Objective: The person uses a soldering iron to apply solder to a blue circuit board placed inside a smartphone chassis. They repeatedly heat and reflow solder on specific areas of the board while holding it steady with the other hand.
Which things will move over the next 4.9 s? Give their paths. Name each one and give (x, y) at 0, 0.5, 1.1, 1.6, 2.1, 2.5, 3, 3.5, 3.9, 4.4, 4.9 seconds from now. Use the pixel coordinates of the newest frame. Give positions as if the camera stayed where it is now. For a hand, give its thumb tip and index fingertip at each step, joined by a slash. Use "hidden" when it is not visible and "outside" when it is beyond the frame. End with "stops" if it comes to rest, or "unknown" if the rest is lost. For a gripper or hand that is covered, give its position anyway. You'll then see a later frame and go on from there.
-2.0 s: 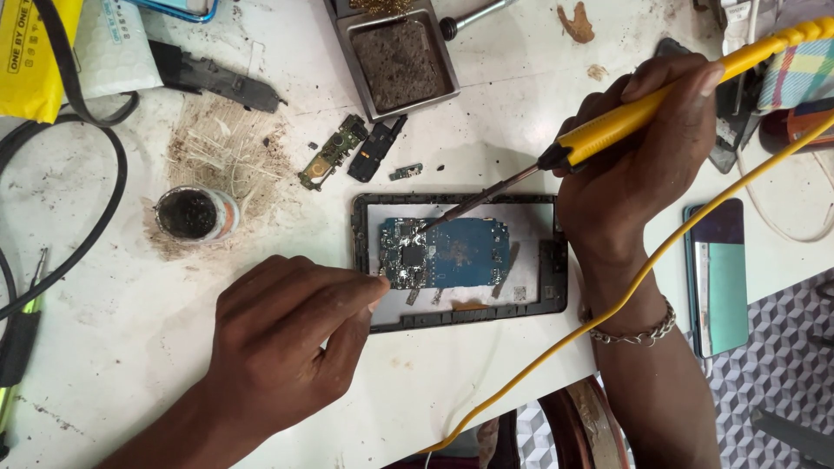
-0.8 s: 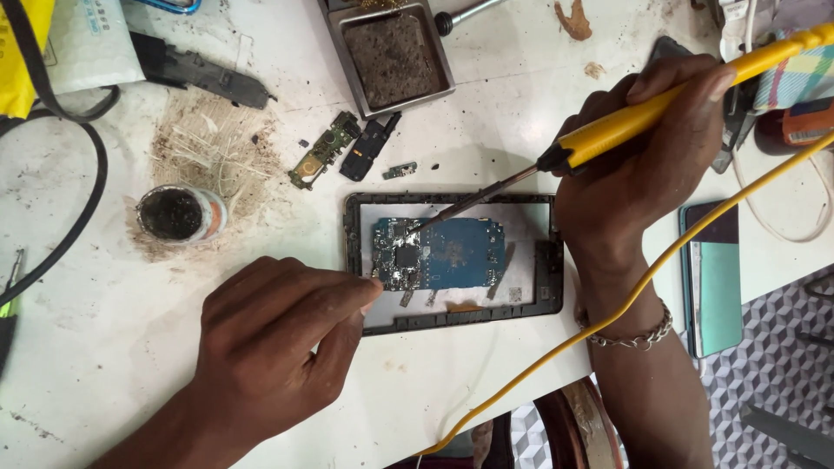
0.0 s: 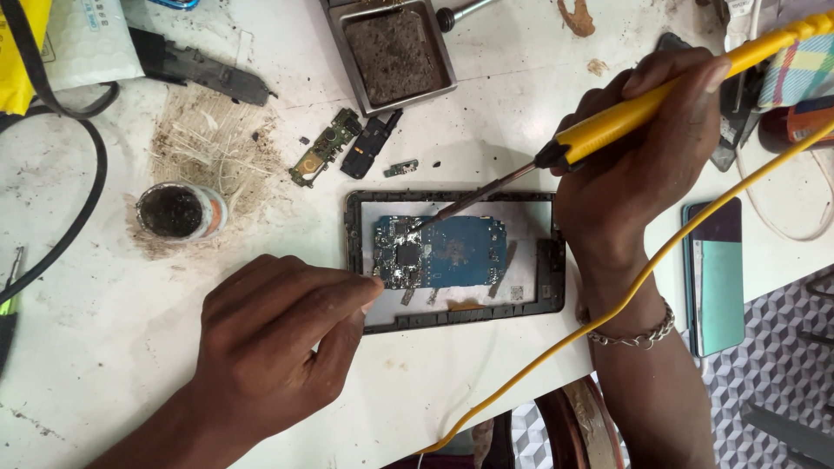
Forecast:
blue circuit board: (440, 253) (440, 252) (438, 253) (432, 254) (430, 250) (430, 249) (428, 249) (425, 248) (426, 248) (424, 247) (418, 248)
left hand: (350, 295)/(365, 285) (351, 295)/(366, 285) (350, 297)/(365, 286) (349, 305)/(364, 289) stops
right hand: (724, 99)/(633, 103) (741, 85)/(650, 104) (734, 95)/(645, 103) (749, 79)/(639, 104) (739, 83)/(637, 110) (742, 63)/(637, 99) (714, 68)/(616, 100) (726, 87)/(623, 103) (715, 84)/(616, 104) (718, 78)/(620, 100) (717, 78)/(620, 90)

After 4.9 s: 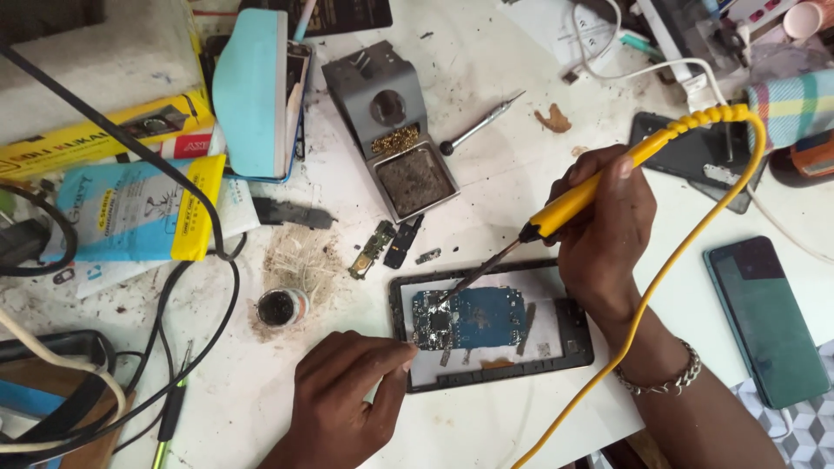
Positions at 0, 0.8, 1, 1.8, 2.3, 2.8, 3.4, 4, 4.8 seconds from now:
yellow soldering iron: (564, 208) (561, 212) (562, 214) (564, 229) (567, 226) (562, 223) (568, 228) (586, 212) (576, 226)
left hand: (399, 364)/(406, 348) (402, 367)/(406, 353) (425, 381)/(405, 323) (448, 410)/(393, 290) (400, 341)/(389, 288) (397, 333)/(395, 292) (413, 368)/(394, 303) (436, 414)/(395, 314) (443, 411)/(407, 323)
right hand: (633, 158)/(576, 176) (618, 164)/(564, 185) (616, 167)/(566, 186) (621, 178)/(567, 204) (620, 177)/(568, 207) (616, 172)/(566, 202) (616, 180)/(570, 209) (648, 168)/(590, 188) (642, 176)/(582, 194)

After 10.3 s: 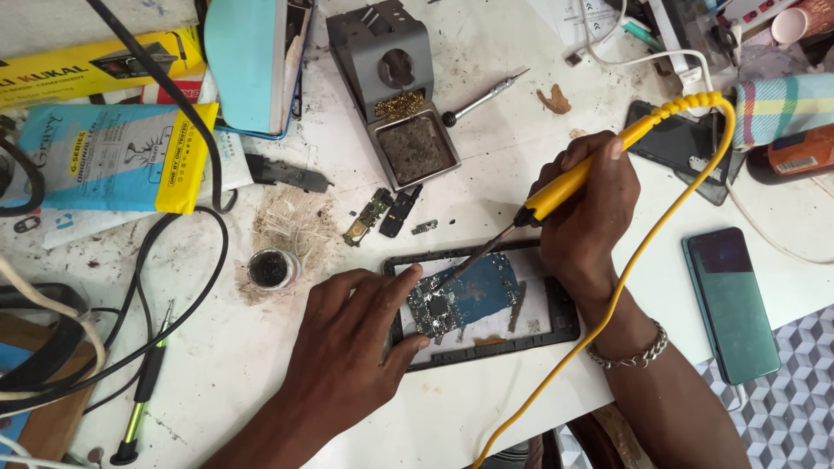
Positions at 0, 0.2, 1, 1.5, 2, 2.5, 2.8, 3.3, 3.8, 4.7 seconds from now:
yellow soldering iron: (558, 193) (562, 192) (554, 197) (546, 206) (547, 210) (548, 211) (549, 211) (551, 211) (562, 205) (553, 207)
right hand: (624, 143)/(570, 166) (635, 144)/(578, 164) (622, 151)/(567, 170) (602, 159)/(561, 183) (601, 160)/(567, 182) (601, 158)/(568, 183) (601, 159)/(568, 184) (604, 160)/(570, 186) (622, 157)/(582, 182) (606, 156)/(570, 183)

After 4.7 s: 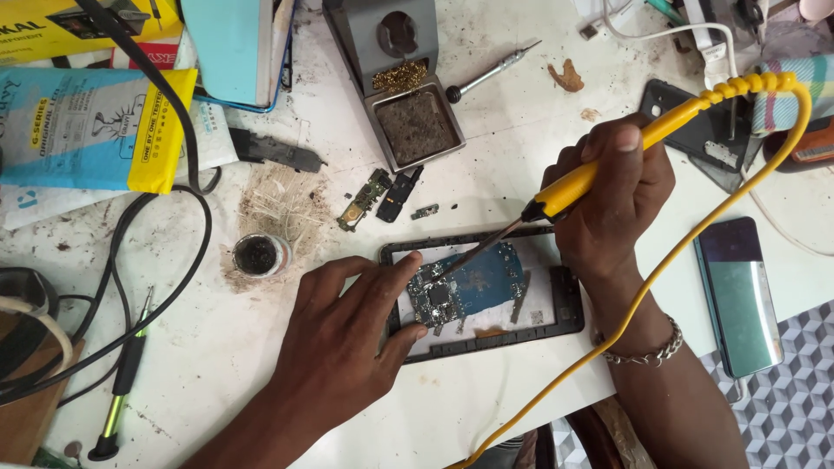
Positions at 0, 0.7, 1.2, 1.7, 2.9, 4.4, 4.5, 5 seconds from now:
right hand: (637, 133)/(590, 162) (630, 134)/(584, 164) (649, 137)/(599, 167) (631, 140)/(585, 166) (655, 138)/(605, 164) (654, 141)/(601, 167) (649, 139)/(599, 166) (664, 138)/(614, 158)

